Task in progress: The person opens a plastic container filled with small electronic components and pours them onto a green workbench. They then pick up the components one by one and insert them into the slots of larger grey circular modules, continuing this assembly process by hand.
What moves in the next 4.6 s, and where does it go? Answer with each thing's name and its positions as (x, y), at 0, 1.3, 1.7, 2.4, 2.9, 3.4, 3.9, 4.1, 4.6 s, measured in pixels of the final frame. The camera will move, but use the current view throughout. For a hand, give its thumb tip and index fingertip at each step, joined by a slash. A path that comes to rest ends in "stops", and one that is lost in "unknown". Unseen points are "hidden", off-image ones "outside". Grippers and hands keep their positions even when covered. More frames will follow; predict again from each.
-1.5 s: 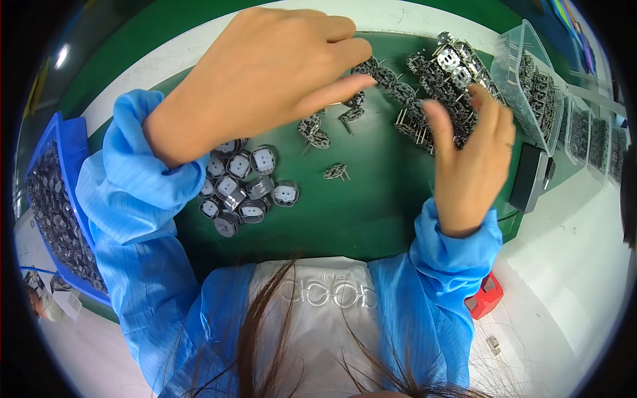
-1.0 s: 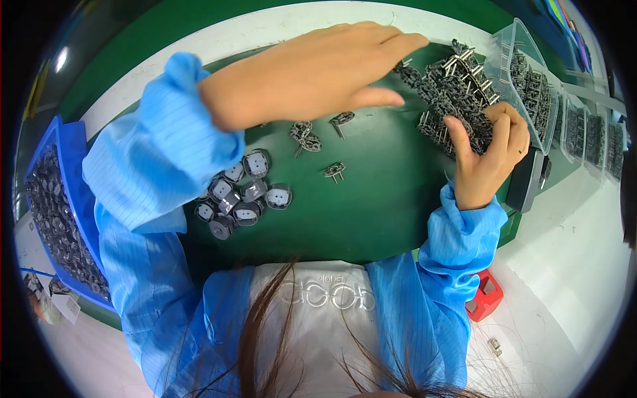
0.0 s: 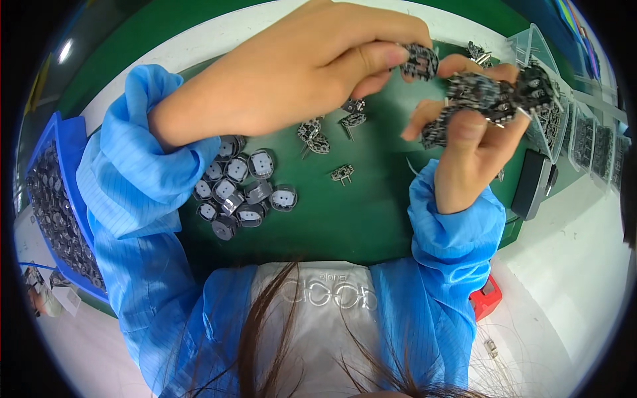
strip of pronged metal components: (483, 98) (446, 95) (446, 115) (429, 134) (386, 132) (371, 140) (411, 140) (429, 124) (458, 130)
left hand: (390, 68)/(412, 68) (368, 92)/(345, 70) (374, 95)/(344, 71) (398, 86)/(398, 89) (365, 80)/(385, 80) (360, 87)/(384, 88) (384, 126)/(374, 107) (391, 118)/(350, 94) (387, 101)/(370, 87)
right hand: (459, 112)/(478, 58) (385, 112)/(414, 99) (375, 132)/(407, 76) (373, 146)/(391, 100) (358, 133)/(377, 101) (341, 146)/(366, 125) (373, 131)/(390, 117) (377, 113)/(397, 95) (400, 93)/(426, 107)

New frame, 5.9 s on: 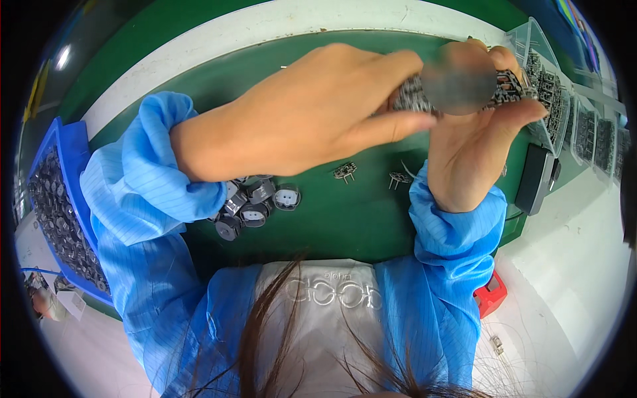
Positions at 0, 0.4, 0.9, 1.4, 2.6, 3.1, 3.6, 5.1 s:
strip of pronged metal components: (468, 92) (460, 115) (459, 132) (439, 104) (424, 96) (437, 107) (438, 129) (450, 107)
left hand: (416, 137)/(420, 70) (411, 90)/(412, 62) (387, 88)/(428, 45) (371, 111)/(399, 66) (361, 86)/(393, 66) (399, 155)/(409, 76) (413, 154)/(421, 105) (413, 96)/(391, 111)
right hand: (548, 120)/(483, 52) (496, 93)/(469, 45) (417, 94)/(432, 90) (437, 87)/(443, 84) (454, 72)/(434, 81) (496, 83)/(463, 75) (493, 129)/(487, 114) (507, 121)/(482, 95)

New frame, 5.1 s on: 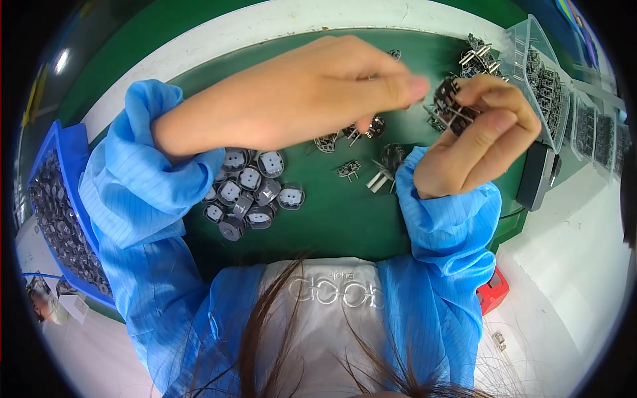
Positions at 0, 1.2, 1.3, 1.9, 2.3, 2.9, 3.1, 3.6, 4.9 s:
strip of pronged metal components: (484, 62) (491, 81) (492, 80) (463, 71) (457, 95) (442, 81) (442, 99) (423, 119) (430, 106)
left hand: (416, 95)/(392, 110) (390, 77)/(329, 64) (389, 79)/(330, 65) (432, 80)/(445, 42) (439, 88)/(466, 60) (414, 59)/(422, 40) (430, 71)/(428, 66) (422, 104)/(405, 105) (427, 107)/(417, 75)
right hand: (510, 119)/(484, 93) (496, 89)/(502, 79) (496, 90)/(501, 81) (474, 95)/(478, 75) (478, 91)/(478, 85) (420, 92)/(444, 80) (452, 96)/(447, 90) (440, 105)/(437, 105) (454, 85)/(450, 92)

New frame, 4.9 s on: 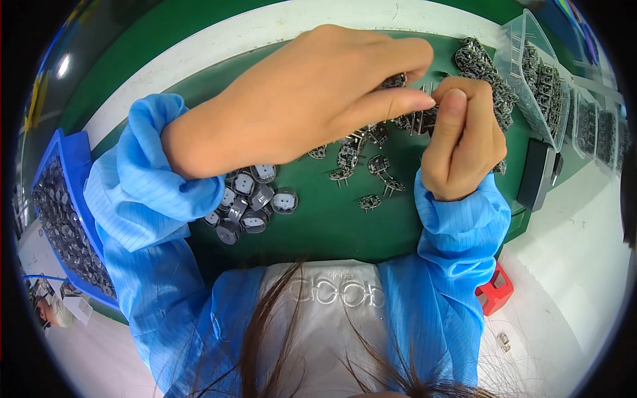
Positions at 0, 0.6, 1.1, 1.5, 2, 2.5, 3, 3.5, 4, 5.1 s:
strip of pronged metal components: (418, 107) (418, 139) (420, 155) (445, 114) (440, 114) (430, 113) (435, 106) (424, 126) (437, 112) (484, 130)
left hand: (414, 109)/(405, 76) (399, 127)/(396, 112) (418, 153)/(414, 125) (413, 126)/(389, 126) (416, 117)/(387, 115) (406, 120)/(405, 94) (414, 99)/(412, 78) (433, 122)/(409, 110) (385, 143)/(404, 81) (394, 141)/(391, 118)
right hand: (444, 85)/(440, 92) (452, 90)/(437, 107) (471, 102)/(445, 116) (481, 91)/(469, 94) (488, 81)/(458, 81) (481, 100)/(473, 53) (439, 105)/(438, 87) (477, 87)/(417, 111) (455, 71)/(447, 83) (489, 66)/(448, 106)

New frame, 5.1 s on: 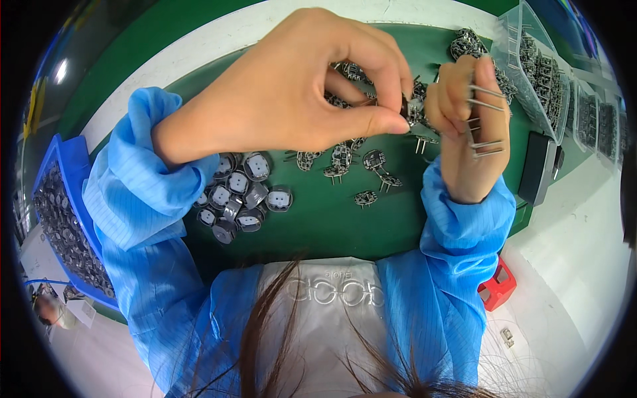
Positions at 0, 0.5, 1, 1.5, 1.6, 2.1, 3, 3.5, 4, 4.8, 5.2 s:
strip of pronged metal components: (480, 121) (417, 112) hidden hidden hidden hidden hidden hidden hidden hidden hidden
strip of pronged metal components: (384, 79) (384, 79) (384, 79) (391, 74) (416, 65) (452, 86) (429, 101) (437, 79) (453, 85) (444, 116) (449, 110)
left hand: (386, 134)/(383, 111) (396, 160)/(401, 134) (374, 128)/(357, 113) (399, 90)/(392, 54) (416, 89)/(404, 54) (449, 120)/(434, 87) (398, 104)/(384, 82) (397, 141)/(388, 119) (455, 91)/(410, 103) (462, 102)/(439, 123) (468, 87)/(429, 127)
right hand: (483, 55)/(443, 98) (427, 93)/(425, 70) (437, 86)/(444, 88) (419, 86)/(421, 74) (435, 80)/(444, 71) (513, 71)/(457, 77) (363, 117)/(424, 86) (425, 57)/(422, 82) (477, 77)/(452, 78) (464, 85)/(452, 58) (466, 75)/(447, 53)

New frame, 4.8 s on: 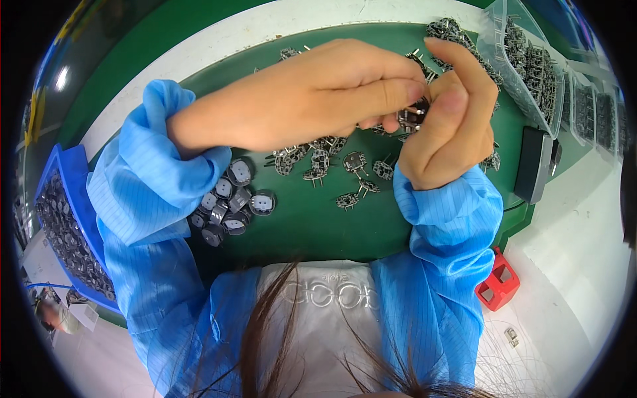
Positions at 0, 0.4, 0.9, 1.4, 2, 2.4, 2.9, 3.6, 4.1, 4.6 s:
strip of pronged metal components: (413, 112) (418, 105) (486, 96) hidden hidden hidden hidden hidden hidden hidden
short strip of pronged metal components: (386, 120) (386, 120) (386, 120) (377, 119) (386, 87) hidden hidden hidden hidden hidden
small cluster of pronged metal components: (420, 65) (420, 65) (420, 65) (420, 65) (420, 65) (420, 65) (397, 45) (422, 73) (417, 83) hidden
left hand: (431, 96)/(413, 120) (438, 79)/(403, 126) (400, 107)/(368, 100) (346, 119)/(361, 94) (361, 106)/(362, 85) (357, 96)/(360, 75) (378, 79)/(382, 54) (387, 81)/(398, 58) (399, 71)/(393, 62) (385, 102)/(412, 59)
right hand: (438, 79)/(426, 52) (437, 67)/(418, 46) (514, 65)/(441, 59) (397, 130)/(405, 85) (413, 105)/(414, 90) (397, 81)/(408, 63) (415, 60)/(422, 40) (454, 59)/(430, 75) (491, 49)/(434, 92) (432, 62)/(390, 96)

